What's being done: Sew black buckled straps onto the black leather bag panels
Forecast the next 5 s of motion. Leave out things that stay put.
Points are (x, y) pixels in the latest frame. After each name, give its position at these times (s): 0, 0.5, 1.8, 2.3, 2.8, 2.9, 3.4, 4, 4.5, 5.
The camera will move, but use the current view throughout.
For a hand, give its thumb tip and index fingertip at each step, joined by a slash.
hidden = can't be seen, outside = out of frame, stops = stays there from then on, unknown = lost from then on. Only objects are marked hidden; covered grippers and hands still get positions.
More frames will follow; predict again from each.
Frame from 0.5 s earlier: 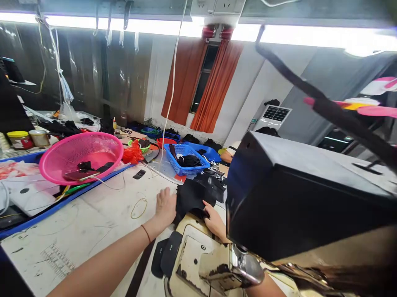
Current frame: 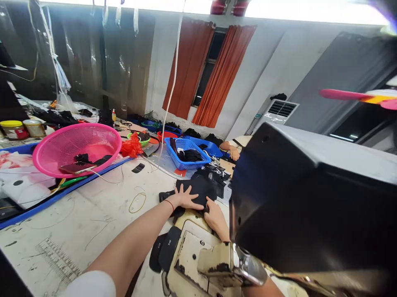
black bag panel: (197, 190) (199, 214) stops
black strap with logo: (170, 247) (170, 247) (164, 253) outside outside outside outside outside outside outside
left hand: (203, 209)/(197, 195) outside (174, 234)/(177, 227) outside outside outside outside outside/(232, 293) (242, 259)/(236, 261) (245, 264)/(235, 258)

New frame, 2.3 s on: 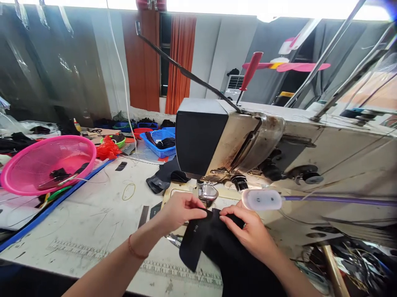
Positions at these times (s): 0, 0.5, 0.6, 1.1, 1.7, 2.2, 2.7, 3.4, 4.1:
black bag panel: (233, 252) (235, 261) (234, 260) (233, 253) (231, 249) (218, 213) stops
black strap with logo: (194, 241) (201, 240) (199, 239) (199, 231) (198, 231) (198, 210) (197, 210) stops
left hand: (203, 213)/(201, 210) (209, 214)/(201, 214) (209, 213)/(200, 214) (207, 209)/(200, 209) (203, 206)/(198, 208) (201, 189)/(199, 192) (202, 189)/(198, 191) (203, 218)/(195, 204) (204, 220)/(200, 217)
right hand: (223, 215)/(220, 217) (217, 220)/(214, 222) (217, 219)/(214, 222) (217, 215)/(213, 217) (216, 213)/(212, 214) (214, 194)/(209, 193) unknown

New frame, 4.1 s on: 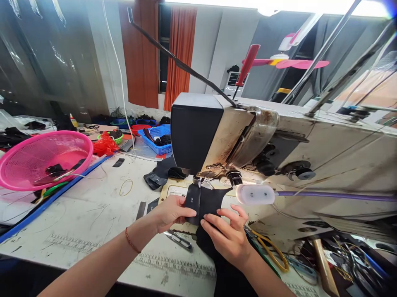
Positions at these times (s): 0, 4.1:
black bag panel: (214, 206) (170, 168)
black strap with logo: (192, 203) (155, 179)
left hand: (200, 214)/(197, 212) (155, 206)/(153, 202)
right hand: (211, 222)/(201, 225) (212, 196)/(213, 194)

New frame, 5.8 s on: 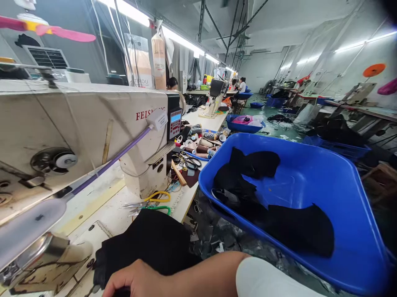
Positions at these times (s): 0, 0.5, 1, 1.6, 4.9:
black bag panel: (148, 243) (148, 243) (157, 255) (148, 248) (125, 236)

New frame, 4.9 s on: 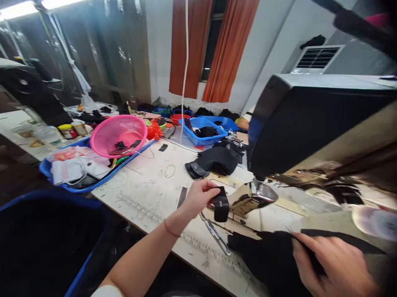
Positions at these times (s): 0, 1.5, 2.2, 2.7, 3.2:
black bag panel: (285, 256) (284, 278) (279, 266) hidden hidden
black strap with logo: (221, 205) (243, 241) (240, 232) (240, 212) (240, 210)
left hand: (225, 191)/(221, 192) (271, 224)/(259, 220) (261, 210)/(254, 210) (260, 191)/(258, 189) (262, 194)/(251, 187)
right hand: (294, 246)/(293, 242) (286, 229)/(280, 233) (286, 221)/(280, 216) unknown

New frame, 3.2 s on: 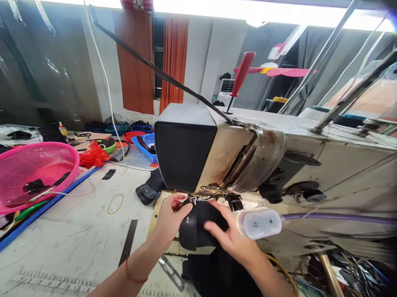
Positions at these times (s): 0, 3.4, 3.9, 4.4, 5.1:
black bag panel: hidden (173, 168) (165, 177) stops
black strap with logo: (188, 225) (140, 193) (142, 196) stops
small black rectangular tab: (109, 174) (109, 174) (110, 172) (146, 224) (173, 255)
left hand: (193, 207)/(187, 202) (154, 173)/(157, 168) (110, 167)/(106, 168) (142, 224)/(145, 217) (166, 267)/(174, 257)

